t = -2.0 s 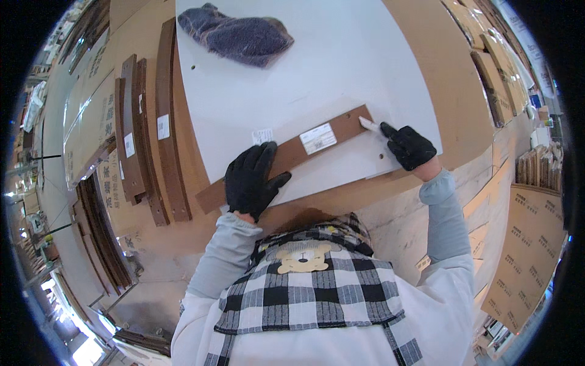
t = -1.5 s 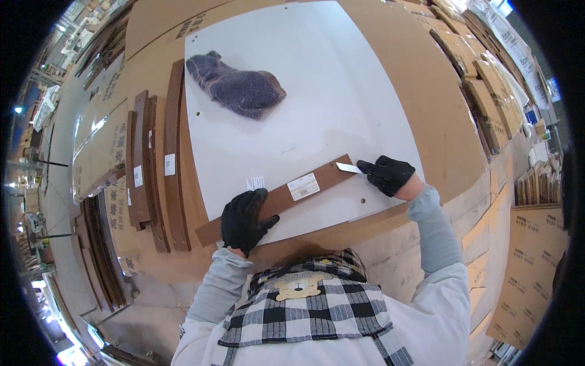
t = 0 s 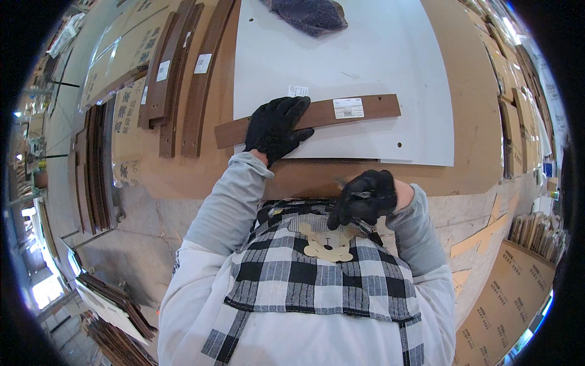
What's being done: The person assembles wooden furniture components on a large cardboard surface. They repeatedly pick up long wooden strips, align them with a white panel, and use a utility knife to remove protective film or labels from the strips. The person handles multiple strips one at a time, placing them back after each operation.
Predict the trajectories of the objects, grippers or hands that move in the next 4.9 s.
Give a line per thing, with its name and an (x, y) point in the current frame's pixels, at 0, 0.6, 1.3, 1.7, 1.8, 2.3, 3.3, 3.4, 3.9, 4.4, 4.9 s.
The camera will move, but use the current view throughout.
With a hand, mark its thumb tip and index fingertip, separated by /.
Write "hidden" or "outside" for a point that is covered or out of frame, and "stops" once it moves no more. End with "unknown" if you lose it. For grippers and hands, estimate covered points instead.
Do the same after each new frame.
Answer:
utility knife: (355, 193) (336, 216) (334, 198) (365, 160) (379, 154) (403, 140) (409, 117) (411, 119) (432, 142) (416, 118) (400, 118)
short brown wooden strip with label: (309, 115) (308, 118) (311, 120) (312, 122) (310, 121) (311, 123) (309, 124) (314, 124) (306, 129) (307, 132) (304, 140)
left hand: (309, 129)/(305, 100) (308, 132)/(303, 105) (313, 133)/(307, 109) (349, 141)/(356, 110) (368, 139)/(377, 109) (306, 143)/(304, 114) (243, 123)/(229, 105) (261, 135)/(244, 106) (387, 201)/(404, 181) (324, 141)/(326, 112) (286, 135)/(284, 108)
right hand: (357, 222)/(345, 217) (339, 228)/(327, 218) (340, 217)/(326, 209) (361, 189)/(349, 189) (375, 173)/(357, 176) (390, 136)/(383, 137) (400, 118)/(405, 132) (400, 122)/(405, 133) (440, 134)/(424, 132) (417, 125)/(409, 109) (413, 116)/(399, 111)

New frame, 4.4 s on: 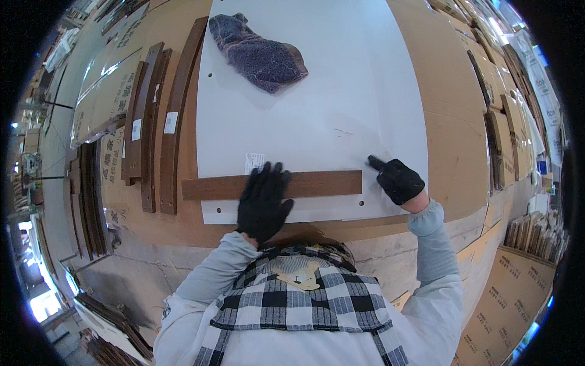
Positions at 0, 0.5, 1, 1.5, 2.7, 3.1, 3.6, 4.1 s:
utility knife: (382, 168) (364, 171) (300, 168) (214, 172) (274, 214) (246, 224) (267, 214) (375, 149)
short brown wooden strip with label: (273, 186) (271, 193) (270, 189) (258, 179) (298, 167) stops
left hand: (285, 201)/(284, 174) (249, 197)/(243, 173) (260, 198)/(241, 173) (289, 206)/(286, 185) (244, 216)/(232, 190) (239, 217)/(230, 190) (242, 217)/(229, 190) (238, 217)/(226, 193)
right hand: (383, 176)/(374, 160) (379, 166)/(362, 164) (303, 169)/(292, 170) (215, 172)/(217, 168) (275, 234)/(273, 211) (248, 249)/(245, 231) (267, 243)/(262, 231) (366, 162)/(374, 145)

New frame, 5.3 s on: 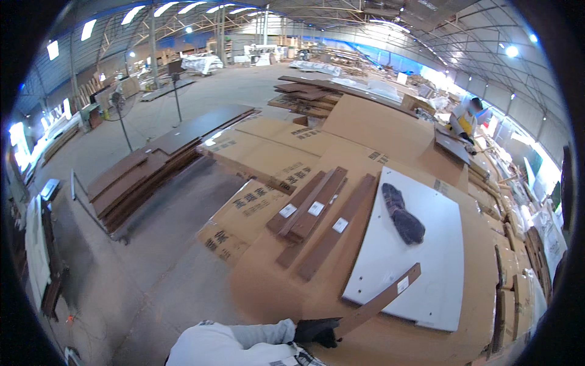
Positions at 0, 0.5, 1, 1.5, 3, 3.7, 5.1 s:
short brown wooden strip with label: (379, 302) (373, 352) (320, 331) (298, 340) (319, 348) outside hidden
left hand: (337, 321)/(343, 326) outside (315, 345)/(331, 344) (311, 297)/(325, 285) (316, 352)/(334, 354) outside outside
right hand: outside outside/(350, 355) outside/(305, 363) outside outside outside unknown

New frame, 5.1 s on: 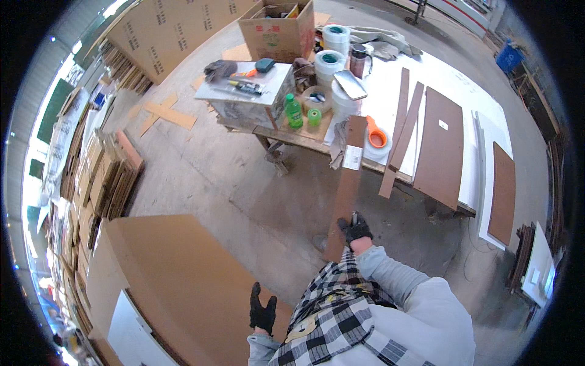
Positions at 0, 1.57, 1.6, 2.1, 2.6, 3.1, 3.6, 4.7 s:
utility knife: (354, 220) hidden hidden hidden (177, 257) (117, 285) (123, 300) (137, 331)
short brown wooden strip with label: (347, 188) (419, 131) (419, 131) hidden hidden hidden hidden hidden
narrow brown wooden strip with end label: (405, 137) (406, 134) (404, 132) (274, 198) (121, 274) (102, 316) (116, 322) (114, 346)
left hand: (273, 297)/(260, 286) (294, 284)/(288, 277) (292, 283)/(286, 277) (278, 293)/(273, 290) (190, 354)/(185, 353) (146, 333)/(144, 339) (144, 330)/(140, 327) outside
right hand: (337, 220)/(344, 214) (389, 138)/(393, 132) (388, 137)/(392, 130) (282, 167)/(281, 151) (190, 275)/(177, 262) (127, 296)/(120, 289) (128, 301)/(123, 297) (128, 329)/(136, 333)

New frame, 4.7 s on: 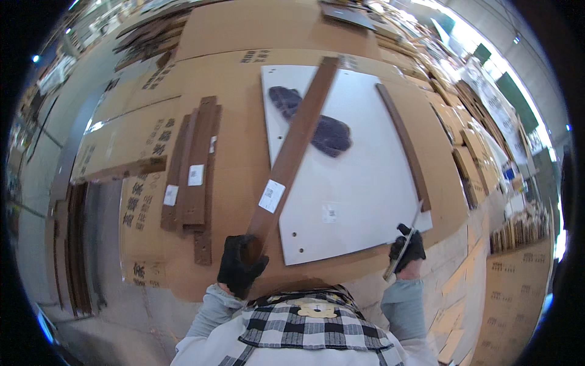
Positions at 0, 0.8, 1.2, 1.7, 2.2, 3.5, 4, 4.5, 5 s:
utility knife: (406, 242) (431, 205) (420, 221) (421, 210) (426, 185) (384, 217) (379, 225) (376, 226) (375, 229)
narrow brown wooden strip with end label: (408, 144) (406, 149) (404, 148) (404, 145) (400, 134) stops
long brown wooden strip with label: (289, 160) (238, 153) (232, 173) (234, 173) (234, 160) (240, 166) stops
brown wooden strip with many drilled holes: (209, 183) (209, 183) (209, 183) (209, 183) (209, 183) (208, 184) (251, 148) (355, 214) (358, 217)
left hand: (266, 259)/(250, 239) (249, 235)/(228, 220) (247, 235)/(222, 222) (249, 236)/(227, 220) (250, 220)/(228, 206) (219, 243)/(197, 244) (254, 264)/(229, 248) (270, 285)/(259, 265) (274, 284)/(265, 269)
right hand: (417, 231)/(402, 226) (413, 209)/(431, 202) (419, 204)/(415, 202) (420, 199)/(418, 200) (420, 186)/(424, 184) (376, 218)/(373, 208) (368, 228)/(364, 217) (357, 237)/(355, 220) (359, 236)/(356, 220)

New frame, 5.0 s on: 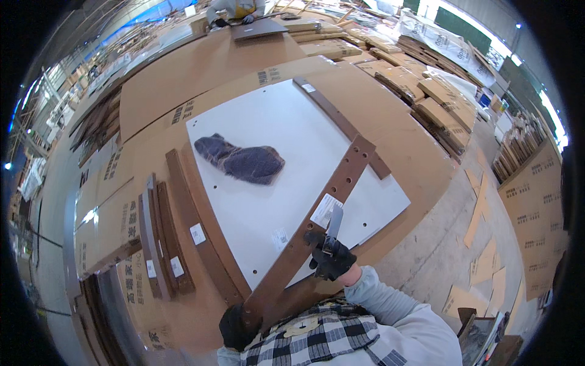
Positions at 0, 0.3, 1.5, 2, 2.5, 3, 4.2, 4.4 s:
utility knife: (329, 240) (339, 241) (251, 302) (249, 301) (250, 300) (277, 285) (362, 217) (363, 216)
brown wooden strip with many drilled holes: (313, 232) (309, 255) (290, 264) (285, 266) (287, 266) (288, 265) (308, 251) (310, 250)
left hand: (259, 319)/(246, 307) (257, 311)/(246, 290) (243, 300)/(235, 285) (241, 299)/(238, 285) (243, 302)/(238, 286) (245, 296)/(242, 288) (225, 297)/(229, 290) (230, 302)/(226, 293)
right hand: (313, 254)/(307, 238) (329, 246)/(325, 237) (269, 312)/(248, 299) (266, 313)/(247, 299) (269, 314)/(248, 299) (292, 303)/(279, 292) (362, 232)/(362, 225) (368, 225)/(366, 214)

